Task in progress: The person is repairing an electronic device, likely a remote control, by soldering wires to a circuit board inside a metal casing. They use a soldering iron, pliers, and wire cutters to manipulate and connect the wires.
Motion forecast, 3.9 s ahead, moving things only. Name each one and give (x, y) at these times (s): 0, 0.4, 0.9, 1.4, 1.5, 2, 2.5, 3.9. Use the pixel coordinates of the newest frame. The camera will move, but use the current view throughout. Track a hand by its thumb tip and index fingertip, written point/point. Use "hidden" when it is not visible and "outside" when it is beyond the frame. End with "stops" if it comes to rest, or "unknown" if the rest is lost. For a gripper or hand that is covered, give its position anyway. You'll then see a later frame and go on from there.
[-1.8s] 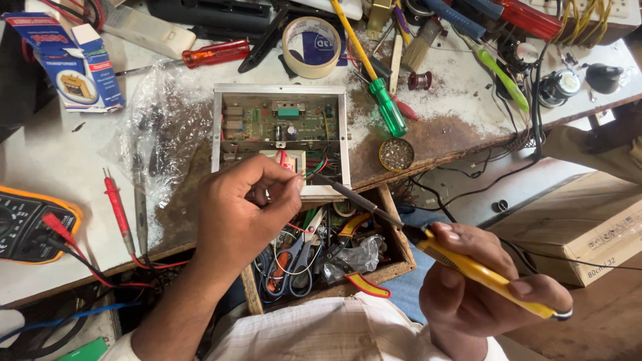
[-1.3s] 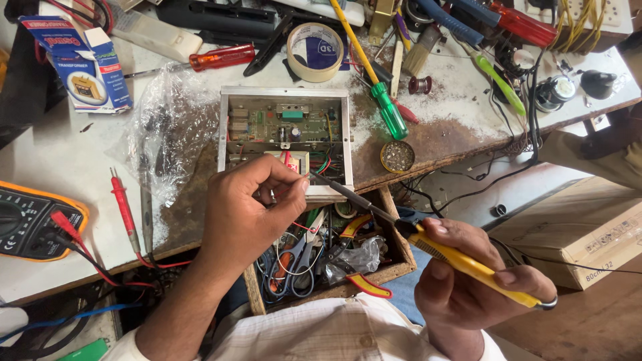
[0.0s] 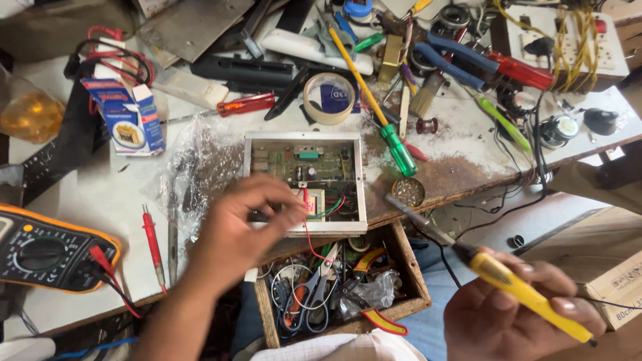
yellow soldering iron: (490, 267) (484, 248) (495, 247) (439, 242) (423, 239) (373, 224) (359, 223) (360, 221)
left hand: (297, 214)/(298, 207) (251, 212)/(268, 203) (243, 208)/(266, 200) (254, 214)/(264, 205) (252, 214)/(263, 203) (248, 217)/(255, 203) (245, 217)/(249, 206) (238, 215)/(246, 203)
right hand: (501, 289)/(542, 301) (489, 270)/(525, 286) (526, 268)/(509, 254) (475, 253)/(495, 235) (456, 247)/(486, 227) (397, 231)/(445, 205) (379, 230)/(424, 206) (374, 228)/(412, 208)

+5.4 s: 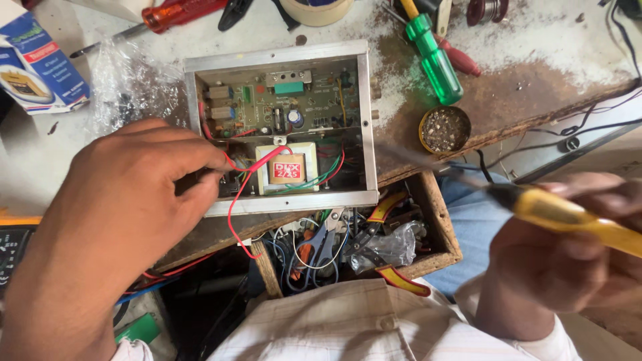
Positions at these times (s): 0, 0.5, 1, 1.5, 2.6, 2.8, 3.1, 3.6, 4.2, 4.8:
yellow soldering iron: (537, 206) (612, 145) (610, 136) (430, 135) (435, 134) (433, 130) (433, 133) (432, 133) (427, 136) (433, 133)
left hand: (214, 178)/(220, 162) (218, 172)/(230, 163) (197, 195)/(200, 171) (246, 208)/(205, 167) (204, 190)/(243, 168) (204, 176)/(229, 151) (212, 171)/(221, 153) (214, 179)/(234, 141) (212, 206)/(185, 157) (230, 201)/(224, 190)
right hand: (592, 239)/(621, 208) (626, 234)/(639, 203) (522, 203)/(594, 200) (360, 203)/(411, 201) (367, 187)/(415, 179) (366, 188)/(415, 180) (369, 194)/(419, 186) (366, 201)/(421, 189) (364, 200)/(416, 188) (365, 192)/(416, 186)

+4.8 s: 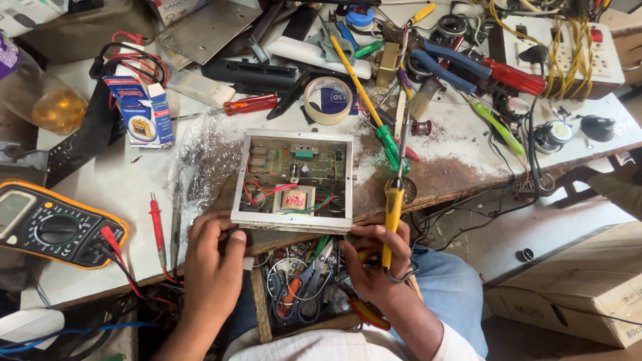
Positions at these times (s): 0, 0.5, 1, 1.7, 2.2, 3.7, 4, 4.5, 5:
yellow soldering iron: (395, 197) (385, 208) (421, 202) (473, 168) (459, 151) (409, 103) (386, 108) (521, 134) (549, 142)
metal casing with circuit board and wires: (295, 180) (293, 175) (248, 172) (324, 175) (311, 168) (288, 179) stops
left hand: (243, 232)/(238, 225) (225, 196)/(208, 190) (263, 217)/(191, 189) (368, 213)/(365, 184) (316, 193)/(318, 179) (316, 165)/(309, 163) (328, 170)/(322, 165) (326, 163)/(332, 152) (330, 155)/(325, 151)
right hand: (347, 242)/(383, 229) (346, 248)/(372, 242) (356, 251)/(403, 246) (375, 215)/(448, 200) (368, 196)/(435, 172) (354, 178)/(394, 130) (348, 174)/(373, 135) (545, 176)/(571, 162) (550, 156)/(564, 141)

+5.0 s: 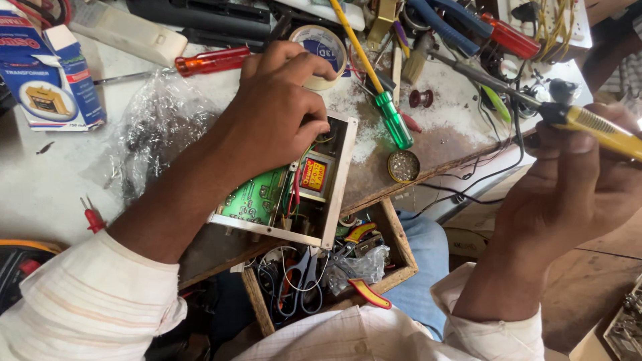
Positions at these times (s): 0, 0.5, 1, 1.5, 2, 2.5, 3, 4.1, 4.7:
yellow soldering iron: (577, 118) (531, 129) (513, 158) (487, 140) (468, 134) (451, 130) (444, 119) (448, 132) (466, 153)
left hand: (322, 127)/(315, 123) (328, 133)/(317, 121) (323, 119)/(323, 118) (332, 108)/(323, 121) (345, 114)/(325, 131) (335, 115)/(318, 130) (331, 116)/(319, 126) (323, 125)/(314, 136) (326, 124)/(316, 135)
right hand: (581, 134)/(589, 117) (533, 132)/(550, 125) (515, 154)/(532, 143) (478, 143)/(507, 127) (461, 135)/(513, 108) (443, 141)/(503, 94) (435, 137)/(468, 96) (435, 153)/(499, 113) (448, 175)/(516, 148)

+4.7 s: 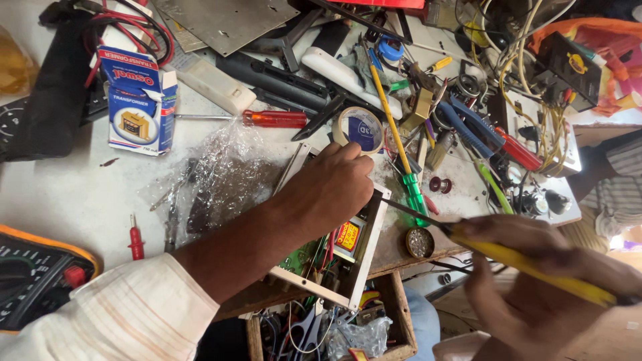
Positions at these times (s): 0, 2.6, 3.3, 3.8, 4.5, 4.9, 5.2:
yellow soldering iron: (481, 243) hidden (522, 254) stops
left hand: (355, 190)/(344, 197) (367, 196)/(358, 201) (357, 233)/(344, 205) (284, 237)/(267, 231) (297, 259)/(298, 248) (304, 275)/(297, 255) (305, 267)/(298, 254)

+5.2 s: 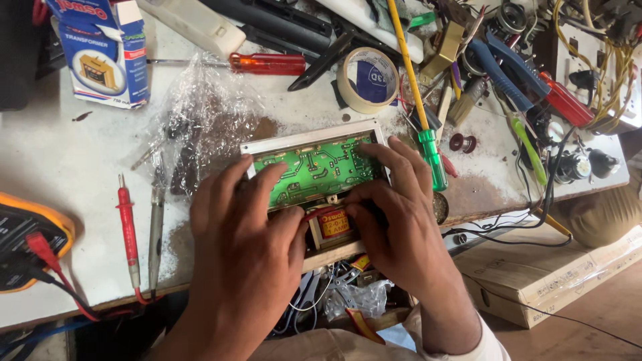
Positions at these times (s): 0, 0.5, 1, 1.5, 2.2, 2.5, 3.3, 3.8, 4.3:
metal casing with circuit board and wires: (321, 198) (316, 210) (316, 215) (318, 209) (321, 210) (324, 224) (323, 233) (331, 224) (329, 221)
left hand: (301, 232)/(293, 219) (300, 244)/(305, 237) (302, 222)/(305, 211) (291, 231)/(282, 238) (262, 300)/(280, 278) (280, 285)/(299, 267) (298, 295)/(319, 259) (301, 296)/(324, 260) (315, 314)/(328, 297)
right hand: (356, 212)/(354, 200) (360, 227)/(353, 215) (362, 230)/(355, 222) (360, 221)/(353, 218) (346, 263)/(335, 250) (367, 279)/(347, 271) (313, 275)/(305, 248) (327, 263)/(330, 256) (379, 215)/(382, 201)

